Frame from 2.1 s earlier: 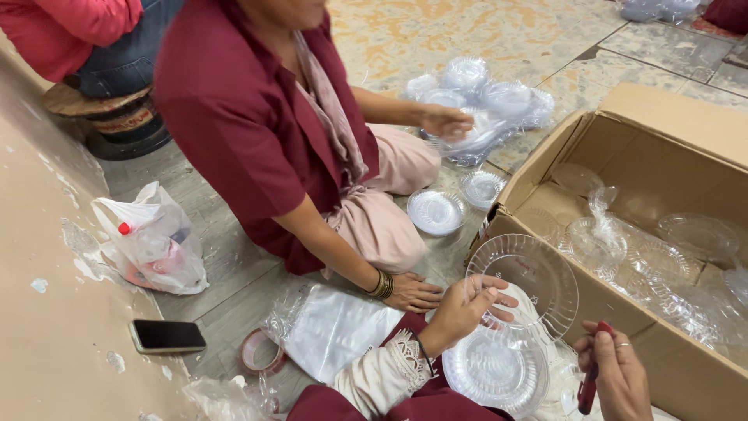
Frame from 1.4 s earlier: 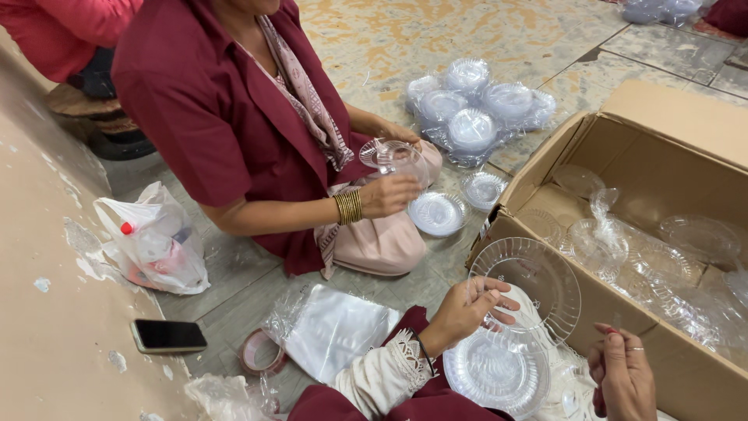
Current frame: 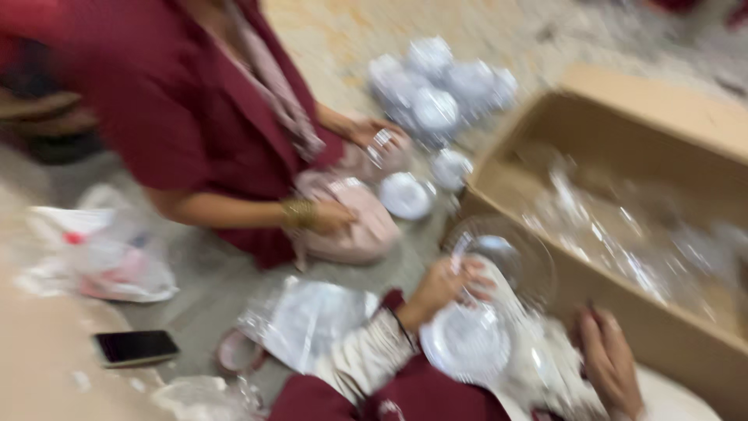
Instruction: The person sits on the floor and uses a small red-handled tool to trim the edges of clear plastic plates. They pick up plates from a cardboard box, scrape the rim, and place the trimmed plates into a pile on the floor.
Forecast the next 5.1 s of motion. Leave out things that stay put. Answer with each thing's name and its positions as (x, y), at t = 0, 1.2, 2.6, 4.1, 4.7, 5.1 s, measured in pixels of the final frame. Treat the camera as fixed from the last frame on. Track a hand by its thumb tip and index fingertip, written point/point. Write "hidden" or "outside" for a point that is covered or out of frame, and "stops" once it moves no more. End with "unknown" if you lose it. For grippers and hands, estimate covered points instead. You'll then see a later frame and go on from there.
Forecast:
small red-handled knife: (588, 318) (595, 377) (620, 385) (586, 374) (588, 378) (557, 373)
clear plastic plate: (500, 267) (541, 308) (531, 326) (552, 302) stops
left hand: (473, 271)/(482, 266) (503, 286)/(513, 306) (501, 303)/(505, 304) (521, 293)/(524, 288) (522, 299)/(525, 294) (522, 311)/(530, 297)
right hand: (587, 323)/(577, 315) (577, 350)/(573, 341) (595, 381)/(608, 364) (552, 375)/(582, 369) (560, 371)/(585, 372) (542, 362)/(560, 369)

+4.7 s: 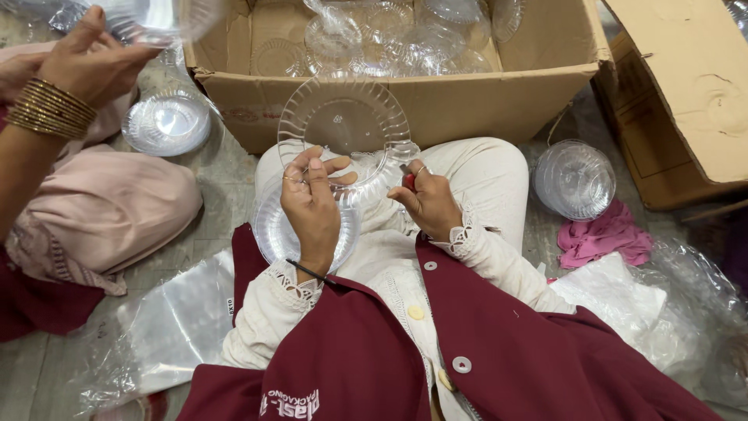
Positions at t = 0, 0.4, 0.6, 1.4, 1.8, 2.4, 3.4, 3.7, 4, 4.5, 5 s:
small red-handled knife: (409, 181) (390, 195) (420, 172) (399, 169) (395, 170) (432, 154) (409, 176) (408, 174) (451, 163) (471, 149) (432, 170)
clear plastic plate: (342, 141) (345, 139) (355, 140) (332, 140) (327, 136) (360, 134) (340, 148) (340, 142) (365, 139) (306, 223) (305, 206)
left hand: (317, 162)/(320, 152) (326, 172)/(328, 151) (336, 170)/(342, 149) (313, 158)/(329, 155) (315, 156)/(330, 150) (329, 157)/(335, 142) (309, 162)/(320, 157) (311, 160)/(320, 152) (339, 153)/(349, 144) (282, 204)/(260, 189) (248, 175)/(248, 179)
right hand: (386, 194)/(407, 177) (373, 197)/(391, 190) (400, 163)/(405, 167) (371, 201)/(399, 168) (367, 197)/(395, 173) (403, 143)/(404, 145) (386, 195)/(401, 173) (383, 194)/(405, 176) (424, 158)/(429, 149) (454, 155)/(472, 133) (415, 170)/(421, 156)

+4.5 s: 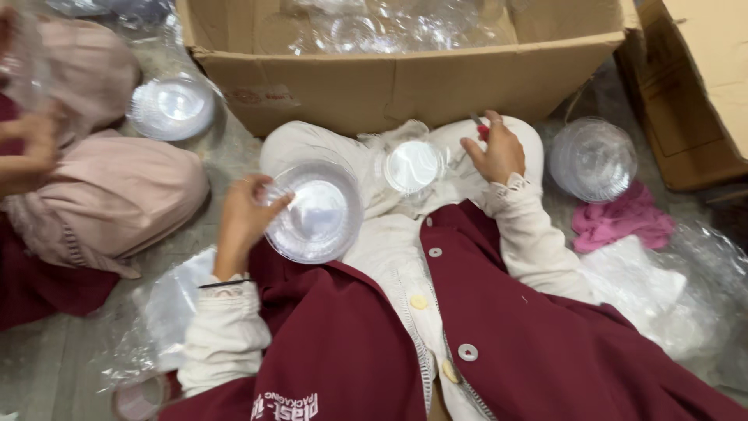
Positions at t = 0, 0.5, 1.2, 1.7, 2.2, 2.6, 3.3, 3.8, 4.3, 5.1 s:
small red-handled knife: (483, 132) (441, 154) (483, 132) (485, 152) (434, 166) (393, 146) (340, 123) (334, 127) (339, 139) (400, 123)
clear plastic plate: (313, 208) (312, 192) stops
clear plastic plate: hidden (409, 163) (402, 132) (373, 163) (355, 147) (274, 109) (174, 87) (143, 72) (151, 57) (299, 63)
left hand: (288, 190)/(267, 175) (253, 161)/(253, 166) (341, 179)/(345, 149) (326, 149)/(345, 153) (320, 145)/(339, 149) (265, 139)/(287, 138) (215, 151)/(239, 148) (207, 150)/(229, 143) (217, 143)/(236, 132) (298, 126)/(313, 108)
right hand: (465, 139)/(484, 114) (423, 155)/(430, 140) (456, 115)/(453, 124) (468, 137)/(457, 132) (416, 209)/(429, 162) (376, 176)/(391, 144) (335, 176)/(340, 125) (323, 172)/(338, 132) (319, 171)/(337, 137) (373, 110)/(377, 110)

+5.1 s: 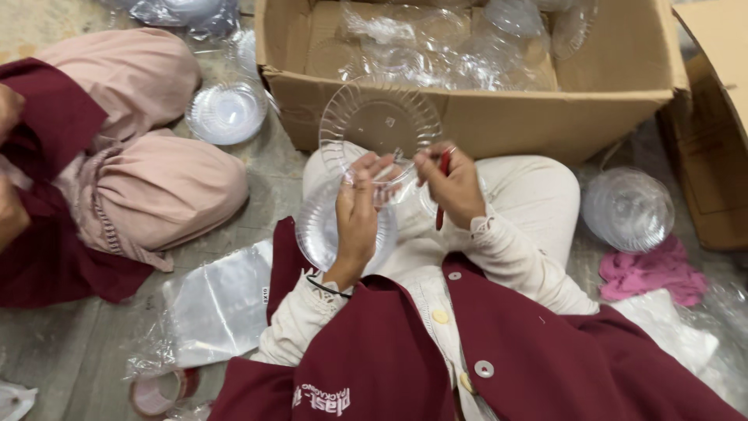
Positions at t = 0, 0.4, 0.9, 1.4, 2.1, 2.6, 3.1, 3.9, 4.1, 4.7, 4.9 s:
small red-handled knife: (443, 175) (525, 174) (475, 193) (465, 193) (514, 206) (519, 200) (517, 205) (537, 205) (536, 206) (525, 164) (538, 169)
clear plastic plate: (381, 139) (346, 219) (351, 226) stops
clear plastic plate: hidden (458, 181) (441, 192) (410, 197) (450, 178) (444, 181) (461, 162) (466, 167) (468, 162) (438, 174) (413, 154)
left hand: (354, 173)/(366, 155) (310, 188)/(290, 176) (278, 187)/(276, 185) (345, 179)/(345, 177) (426, 207)/(431, 193) (397, 184)/(416, 178) (403, 180)/(419, 169) (425, 218)/(423, 173) (443, 229)/(435, 176) (407, 169)/(417, 175) (386, 162)/(396, 162)
right hand: (420, 162)/(422, 161) (498, 174)/(522, 162) (455, 197)/(466, 176) (446, 198)/(440, 194) (491, 196)/(484, 190) (495, 189)/(491, 187) (492, 193)/(491, 193) (511, 191)/(508, 196) (511, 192)/(507, 197) (510, 157)/(500, 156) (530, 156)/(512, 155)

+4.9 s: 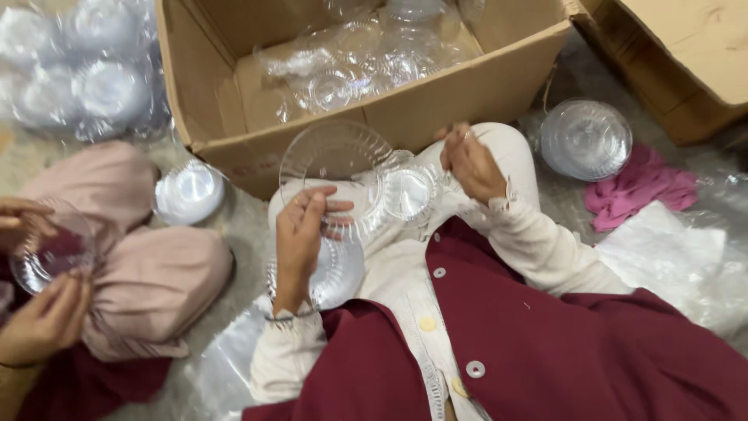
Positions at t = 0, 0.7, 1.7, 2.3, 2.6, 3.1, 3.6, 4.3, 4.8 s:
small red-handled knife: (460, 146) (420, 211) (453, 163) (453, 171) (452, 186) (480, 184) (475, 215) (474, 233) (468, 219)
clear plastic plate: (338, 179) (355, 184) (325, 237) stops
clear plastic plate: hidden hidden (415, 181) (372, 185) (367, 173) (392, 229) (406, 257) (397, 258) (390, 223)
left hand: (319, 194)/(334, 189) (339, 203)/(350, 199) (269, 226)/(272, 234) (312, 191)/(328, 183) (345, 192)/(343, 179) (358, 215)/(369, 209) (375, 231)/(386, 228) (365, 237)/(376, 232) (355, 218)/(360, 209)
right hand: (445, 139)/(436, 141) (408, 228)/(419, 215) (439, 170)/(444, 153) (425, 168)/(427, 173) (435, 183)/(431, 175) (483, 182)/(463, 180) (495, 276)/(471, 214) (476, 284)/(476, 233) (464, 270)/(464, 219)

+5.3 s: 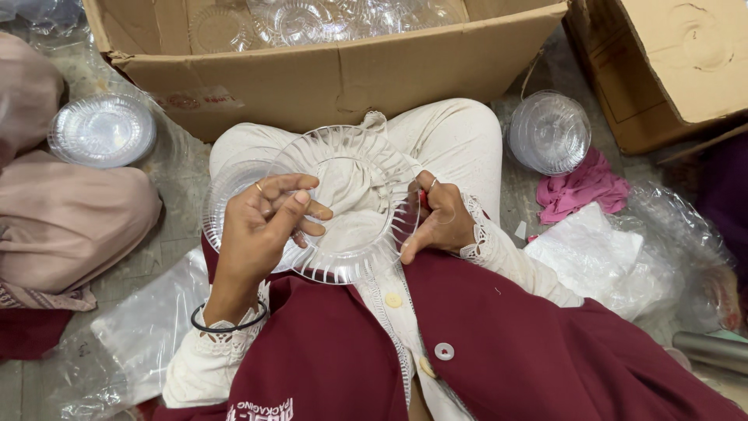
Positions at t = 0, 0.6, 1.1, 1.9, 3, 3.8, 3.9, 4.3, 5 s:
small red-handled knife: (423, 199) (415, 197) (412, 191) (415, 187) (402, 182) (384, 168) (379, 169) (395, 144) (404, 148)
clear plastic plate: (342, 205) (332, 192) (328, 190) (333, 178) (323, 150) (314, 126) (312, 122) (325, 115) (321, 164)
left hand: (303, 196)/(311, 184) (295, 185)/(303, 175) (292, 184)/(299, 172) (294, 183)/(298, 171) (291, 172)/(291, 156) (295, 160)/(286, 136) (296, 158)/(285, 133) (314, 155)/(313, 134) (287, 157)/(302, 155)
right hand: (408, 266)/(433, 204) (399, 244)/(411, 193) (395, 237)/(408, 187) (395, 234)/(408, 180) (379, 215)/(402, 181) (363, 188)/(386, 168) (362, 179)/(376, 166) (380, 132)/(381, 139) (389, 205)/(398, 147)

